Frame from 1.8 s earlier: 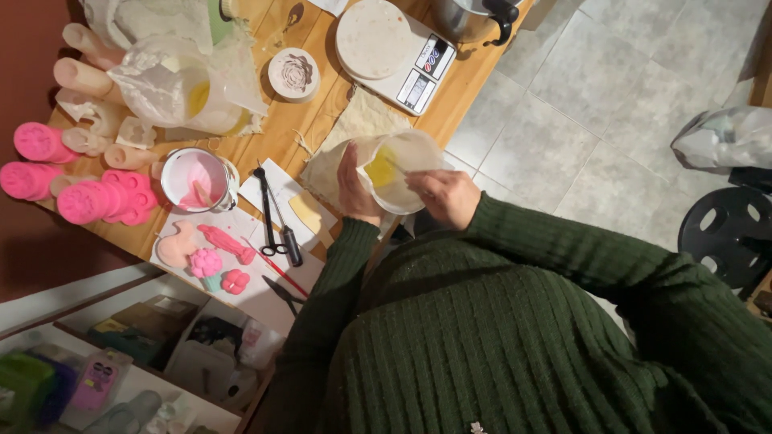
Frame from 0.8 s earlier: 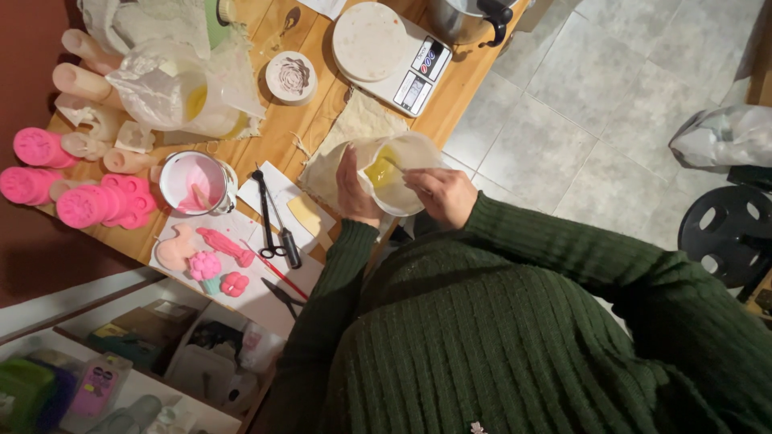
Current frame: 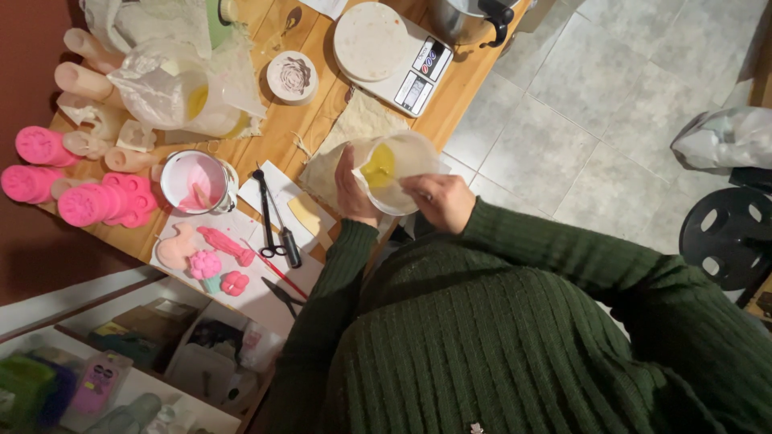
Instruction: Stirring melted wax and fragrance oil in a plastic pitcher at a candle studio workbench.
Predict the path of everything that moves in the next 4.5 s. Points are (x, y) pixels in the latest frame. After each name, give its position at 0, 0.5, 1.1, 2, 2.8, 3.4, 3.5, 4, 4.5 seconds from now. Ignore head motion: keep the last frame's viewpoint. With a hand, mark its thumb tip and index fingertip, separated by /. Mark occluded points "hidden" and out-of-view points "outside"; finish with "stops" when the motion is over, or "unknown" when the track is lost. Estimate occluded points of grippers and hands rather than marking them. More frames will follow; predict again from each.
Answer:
translucent plastic pitcher of yellow wax: (399, 172) (396, 170) (393, 169) (400, 176) (398, 171) (387, 170) (382, 169) (362, 161) (358, 157)
metal stirring knife: (391, 177) (393, 157) (380, 178) (397, 194) (397, 187) (394, 187) (384, 164) (372, 168) (361, 171)
left hand: (393, 172)/(351, 152) (392, 168)/(349, 151) (387, 170)/(347, 150) (399, 177)/(355, 159) (376, 175)/(351, 161) (359, 165)/(354, 149) (389, 169)/(348, 152) (381, 166)/(362, 160) (373, 169)/(351, 164)
right hand: (410, 190)/(404, 187) (411, 178)/(402, 174) (399, 185)/(393, 185) (407, 205)/(408, 200) (406, 193)/(404, 184) (396, 201)/(397, 196) (391, 183)/(394, 180) (363, 189)/(373, 178) (363, 184)/(374, 168)

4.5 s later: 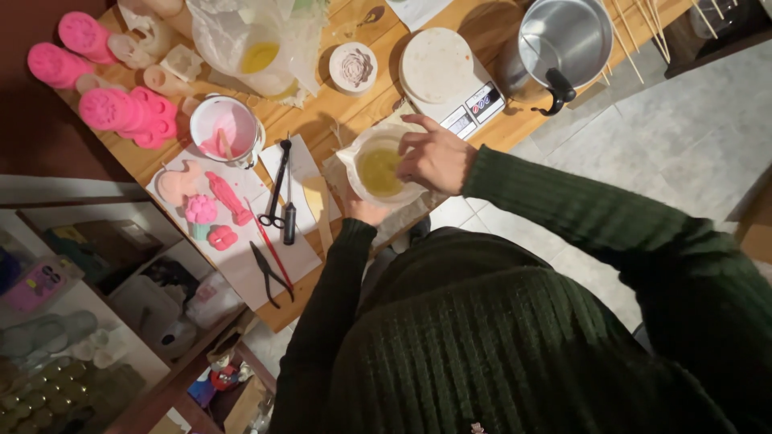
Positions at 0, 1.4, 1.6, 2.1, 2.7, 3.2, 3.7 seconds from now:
metal stirring knife: (396, 172) (385, 166) (397, 174) (399, 169) (380, 150) (394, 162) (388, 162)
left hand: (392, 180)/(375, 168) (399, 180)/(381, 171) (398, 177)/(381, 168) (397, 179)/(379, 168) (399, 184)/(379, 169) (397, 190)/(380, 156) (406, 197)/(377, 153)
right hand: (395, 184)/(407, 175) (390, 188)/(399, 178) (397, 187)/(407, 177) (398, 178)/(406, 169) (393, 170)/(400, 162) (401, 180)/(405, 170) (402, 183)/(410, 174)

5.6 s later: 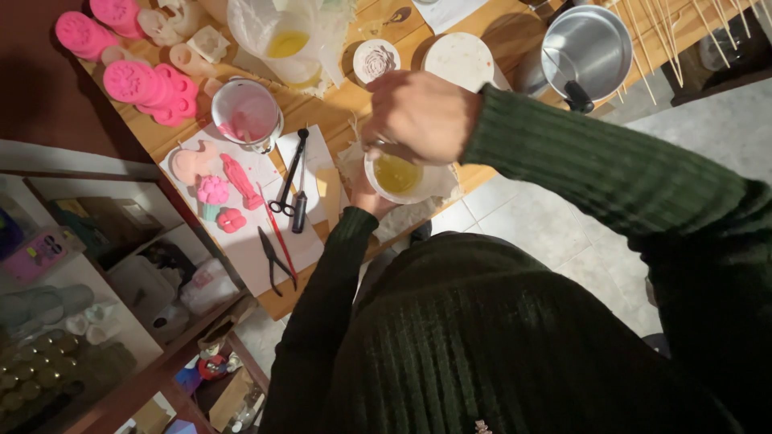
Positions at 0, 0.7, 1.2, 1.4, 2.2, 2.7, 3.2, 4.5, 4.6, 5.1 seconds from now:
translucent plastic pitcher of yellow wax: (399, 168) (406, 163) (406, 161) (409, 158) (413, 160) (421, 176) (432, 180) (429, 170) (428, 168) (433, 159)
metal stirring knife: (384, 142) (415, 166) (407, 163) (437, 146) (417, 142) (421, 158) (424, 167) (437, 189) (442, 176) (474, 175)
left hand: (418, 196)/(400, 149) (419, 183)/(402, 150) (385, 153)/(393, 141) (421, 196)/(403, 143) (425, 193)/(401, 149) (425, 189)/(411, 152) (433, 191)/(417, 148) (420, 182)/(412, 156) (420, 183)/(413, 160) (427, 193)/(404, 143)
right hand: (379, 143)/(377, 141) (398, 169)/(413, 158) (393, 161)/(413, 156) (421, 159)/(430, 149) (429, 158)/(433, 155) (437, 177)/(435, 173) (435, 183)/(436, 182) (442, 194)/(443, 191) (456, 191)/(455, 182) (486, 185)/(486, 179)

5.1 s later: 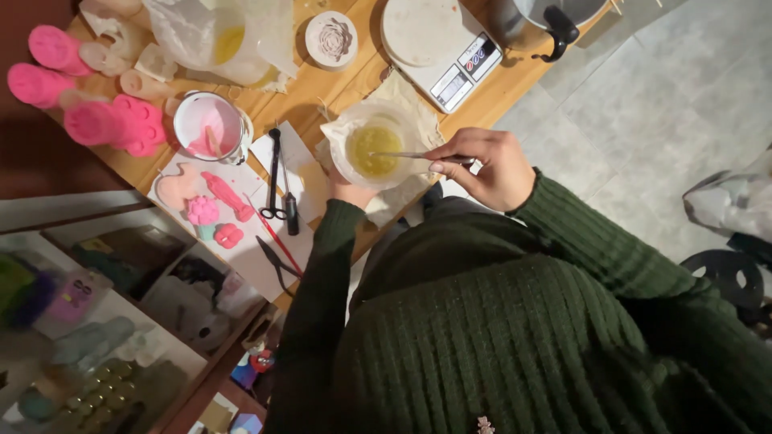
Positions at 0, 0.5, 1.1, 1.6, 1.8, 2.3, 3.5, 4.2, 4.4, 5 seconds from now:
translucent plastic pitcher of yellow wax: (378, 145) (366, 148) (367, 155) (368, 154) (363, 158) (374, 152) (366, 161) (355, 176) (362, 172) (377, 156)
metal stirring knife: (416, 156) (381, 135) (369, 144) (381, 141) (365, 139) (385, 150) (383, 146) (382, 171) (381, 165) (390, 137)
left hand: (396, 172)/(358, 127) (359, 143)/(367, 128) (392, 174)/(360, 124) (396, 179)/(364, 124) (398, 179)/(365, 124) (401, 174)/(366, 121) (406, 205)/(378, 190) (348, 213)/(384, 214) (337, 187)/(364, 202) (359, 151)/(350, 139)
right hand: (431, 164)/(430, 157) (402, 156)/(399, 147) (387, 152)/(381, 145) (393, 135)/(391, 133) (379, 141)/(377, 136) (389, 143)/(393, 137) (387, 135)/(395, 126) (382, 175)/(390, 163) (389, 159)/(397, 152) (437, 120)/(414, 120)

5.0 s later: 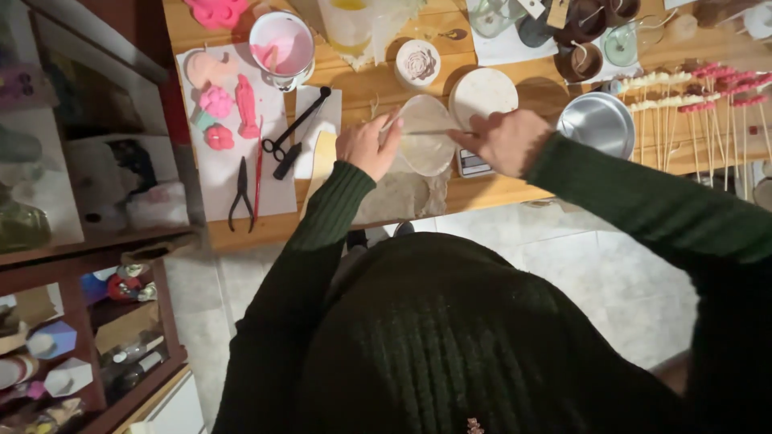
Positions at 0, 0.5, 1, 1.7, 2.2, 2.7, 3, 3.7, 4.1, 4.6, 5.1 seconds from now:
metal stirring knife: (432, 131) (443, 121) (443, 131) (434, 124) (434, 146) (425, 127) (425, 147) (414, 126) (421, 122) (451, 124) (446, 135)
left hand: (401, 128)/(396, 119) (393, 121)/(394, 114) (394, 121)/(396, 116) (406, 126)/(405, 124) (404, 126)/(402, 124) (401, 127)/(398, 128) (400, 126)/(395, 130) (396, 129)/(392, 134) (394, 131)/(393, 127) (394, 141)/(398, 121) (398, 143)/(402, 124)
right hand: (474, 140)/(456, 131) (494, 135)/(470, 117) (493, 141)/(469, 127) (487, 136)/(453, 119) (479, 146)/(451, 138) (460, 132)/(443, 124) (462, 148)/(440, 142) (439, 133)/(427, 123) (449, 139)/(459, 141) (509, 137)/(480, 125) (499, 151)/(471, 134)

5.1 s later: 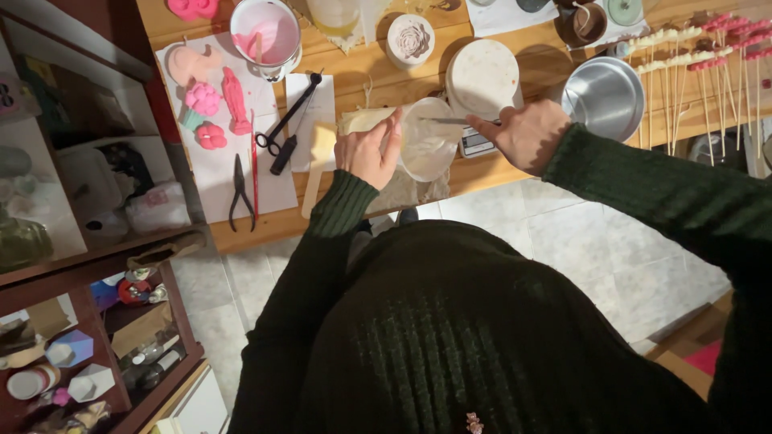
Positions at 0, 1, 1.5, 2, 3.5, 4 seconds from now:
metal stirring knife: (448, 121) (447, 152) (435, 174) (439, 165) (413, 171) (420, 137)
left hand: (398, 133)/(401, 113) (408, 139)/(411, 118) (407, 144)/(411, 119) (406, 148)/(410, 121) (379, 148)/(394, 121) (381, 148)/(393, 121)
right hand: (503, 133)/(473, 118) (486, 168)/(464, 155) (464, 181)/(451, 175) (471, 180)/(450, 171) (416, 178)/(423, 178) (428, 148)/(431, 149)

